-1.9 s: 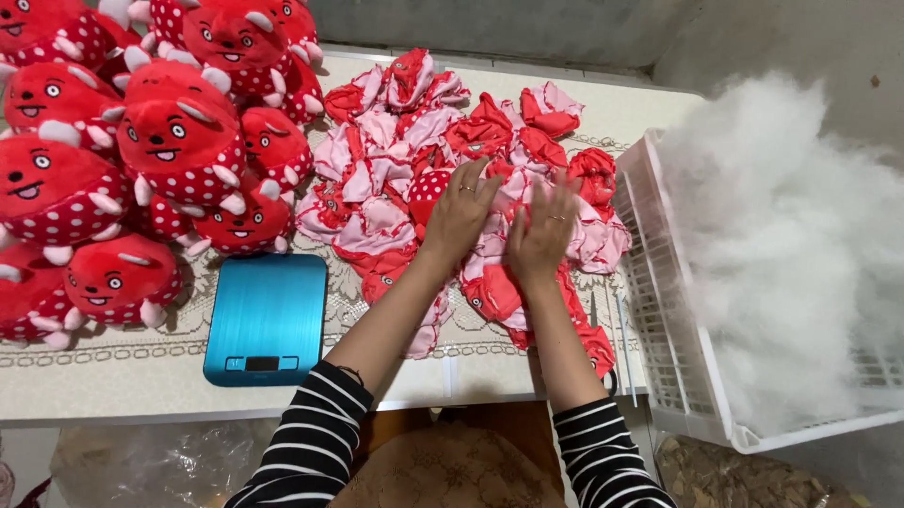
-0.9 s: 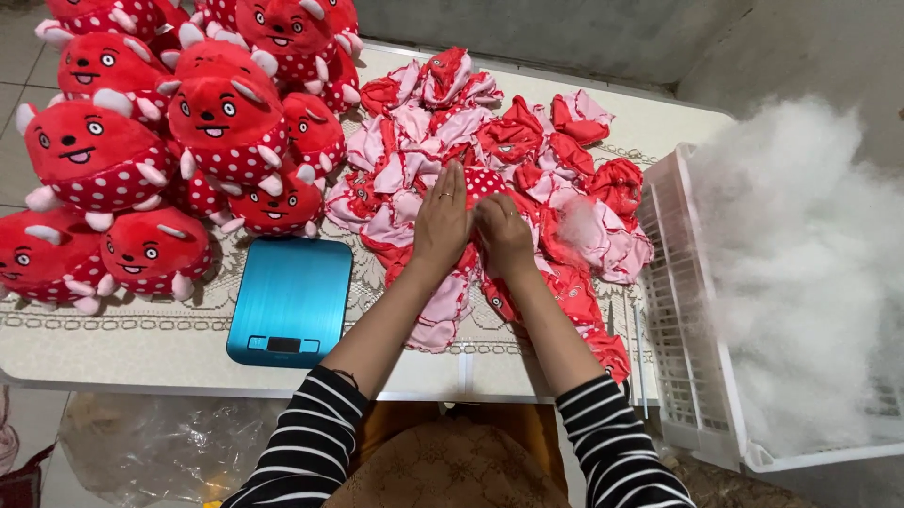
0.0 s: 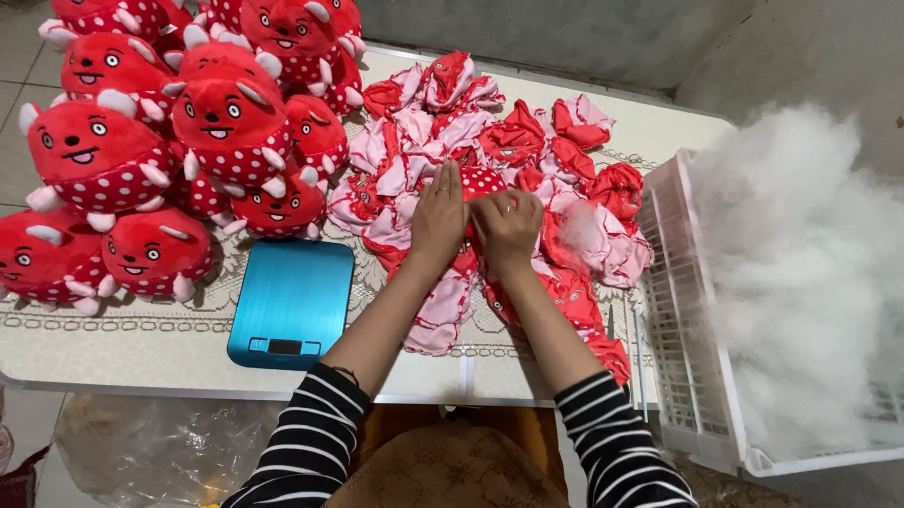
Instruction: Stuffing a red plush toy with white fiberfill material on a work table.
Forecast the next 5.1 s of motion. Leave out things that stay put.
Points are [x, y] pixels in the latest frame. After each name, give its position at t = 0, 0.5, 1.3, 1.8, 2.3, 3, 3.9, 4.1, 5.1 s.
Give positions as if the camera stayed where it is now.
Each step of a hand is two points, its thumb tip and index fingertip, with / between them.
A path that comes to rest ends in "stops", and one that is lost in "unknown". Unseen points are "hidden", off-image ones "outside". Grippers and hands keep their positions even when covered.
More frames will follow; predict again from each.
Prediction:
left hand: [467, 201]/[458, 163] [467, 209]/[467, 177] [477, 208]/[478, 177] [473, 229]/[469, 178] [467, 216]/[468, 184] [469, 215]/[467, 184] [462, 217]/[463, 187] [462, 218]/[465, 185] [464, 210]/[463, 183]
right hand: [472, 204]/[477, 199] [479, 204]/[475, 158] [472, 202]/[463, 171] [471, 220]/[473, 174] [468, 189]/[462, 168] [470, 187]/[477, 184] [461, 188]/[470, 186] [471, 220]/[469, 190] [482, 199]/[483, 202]

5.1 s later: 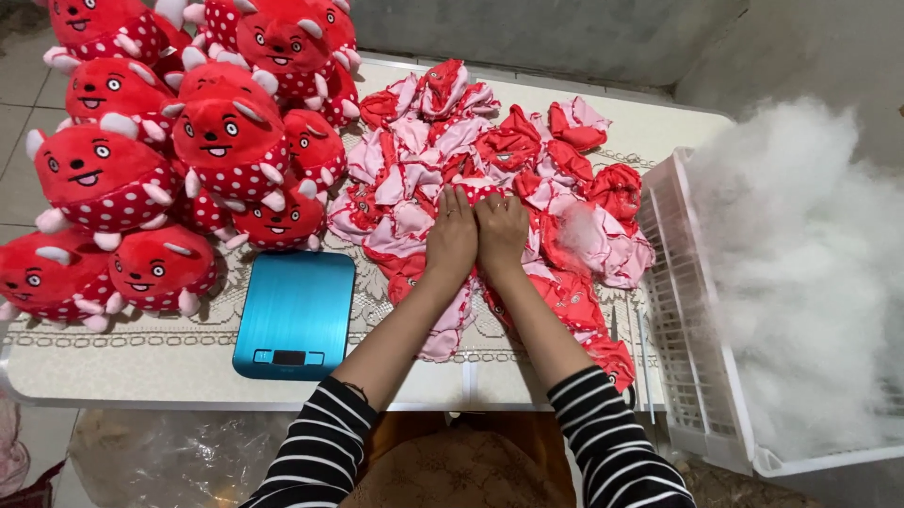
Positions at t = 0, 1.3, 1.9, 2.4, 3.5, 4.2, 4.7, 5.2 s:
left hand: [464, 216]/[462, 188] [463, 219]/[473, 199] [465, 225]/[467, 232] [471, 223]/[471, 224] [469, 219]/[477, 211] [554, 246]/[578, 199] [545, 227]/[546, 223] [527, 232]/[532, 205]
right hand: [482, 204]/[482, 207] [485, 230]/[477, 205] [484, 236]/[478, 204] [487, 230]/[486, 222] [488, 225]/[483, 211] [565, 235]/[568, 223] [583, 227]/[581, 222] [551, 229]/[569, 198]

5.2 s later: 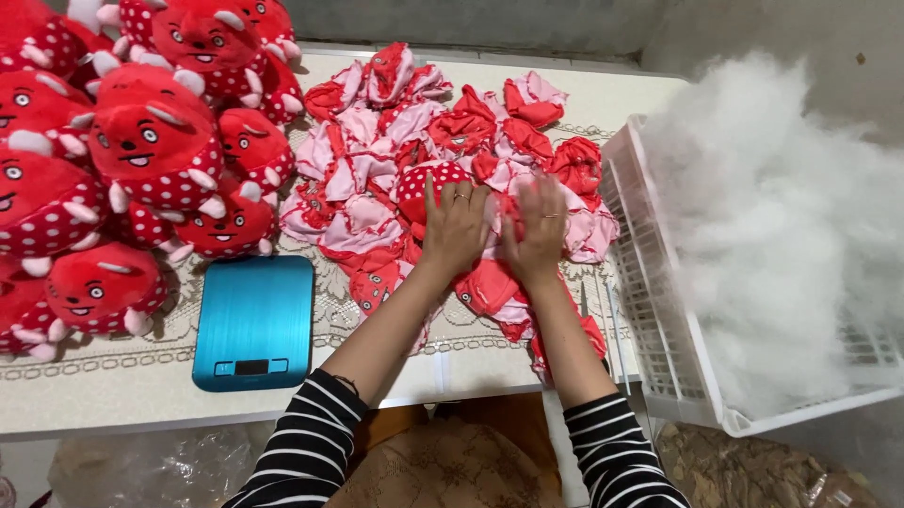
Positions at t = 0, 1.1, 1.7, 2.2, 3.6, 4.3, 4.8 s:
left hand: [482, 217]/[484, 189] [429, 210]/[423, 172] [438, 200]/[428, 169] [434, 196]/[431, 162] [420, 197]/[424, 172] stops
right hand: [504, 212]/[519, 178] [439, 210]/[446, 189] [447, 192]/[435, 161] [444, 202]/[451, 167] [436, 212]/[432, 163] [430, 189]/[433, 161] [446, 187]/[443, 185]

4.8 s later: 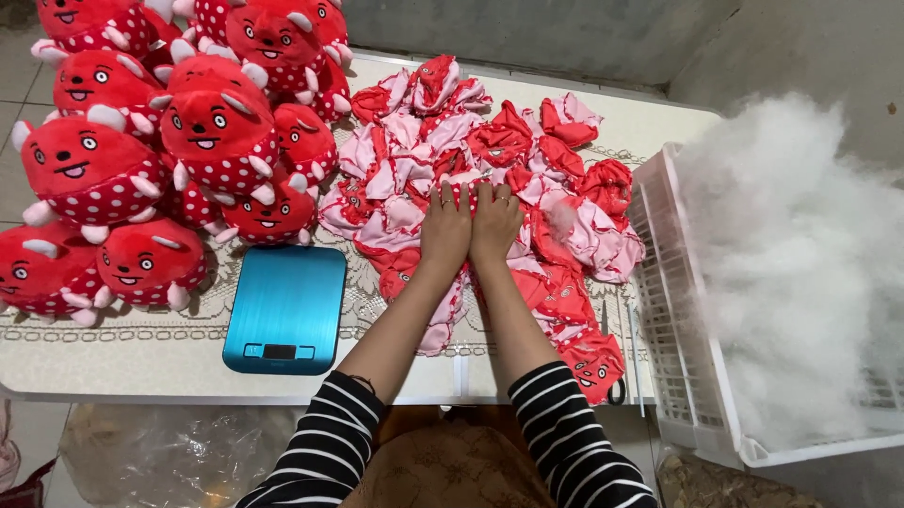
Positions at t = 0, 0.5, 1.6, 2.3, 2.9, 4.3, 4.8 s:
left hand: [458, 206]/[463, 183] [464, 217]/[460, 183] [467, 193]/[472, 167] [466, 200]/[467, 170] [465, 201]/[467, 177] [456, 196]/[459, 179] [460, 205]/[464, 183]
right hand: [482, 197]/[480, 194] [478, 223]/[472, 194] [475, 225]/[471, 209] [471, 199]/[477, 168] [473, 193]/[471, 166] [461, 183]/[467, 162] [471, 190]/[475, 180]

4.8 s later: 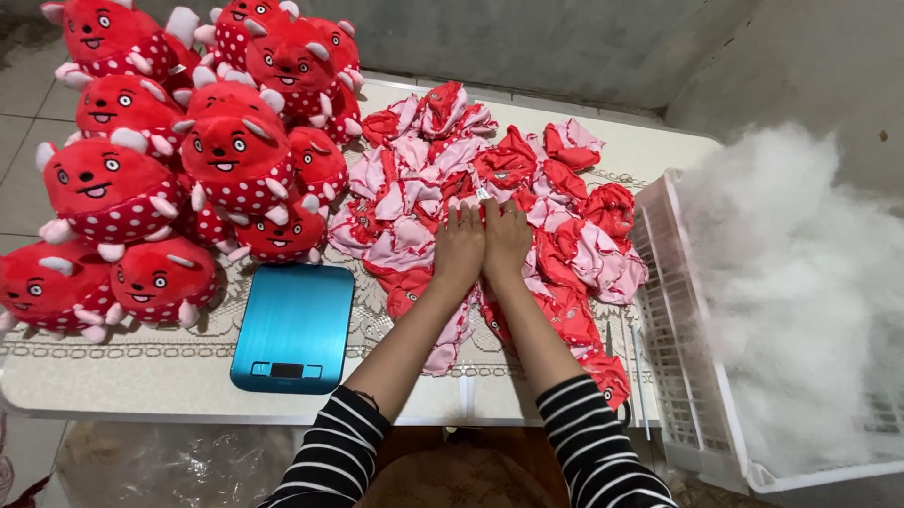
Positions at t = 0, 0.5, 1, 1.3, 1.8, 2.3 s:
left hand: [472, 227]/[476, 206] [481, 227]/[502, 200] [469, 231]/[476, 214] [473, 230]/[477, 222] [467, 233]/[474, 232] [474, 224]/[479, 214]
right hand: [482, 213]/[486, 203] [506, 236]/[522, 178] [479, 240]/[484, 212] [484, 236]/[485, 216] [484, 240]/[481, 211] [488, 238]/[485, 224]

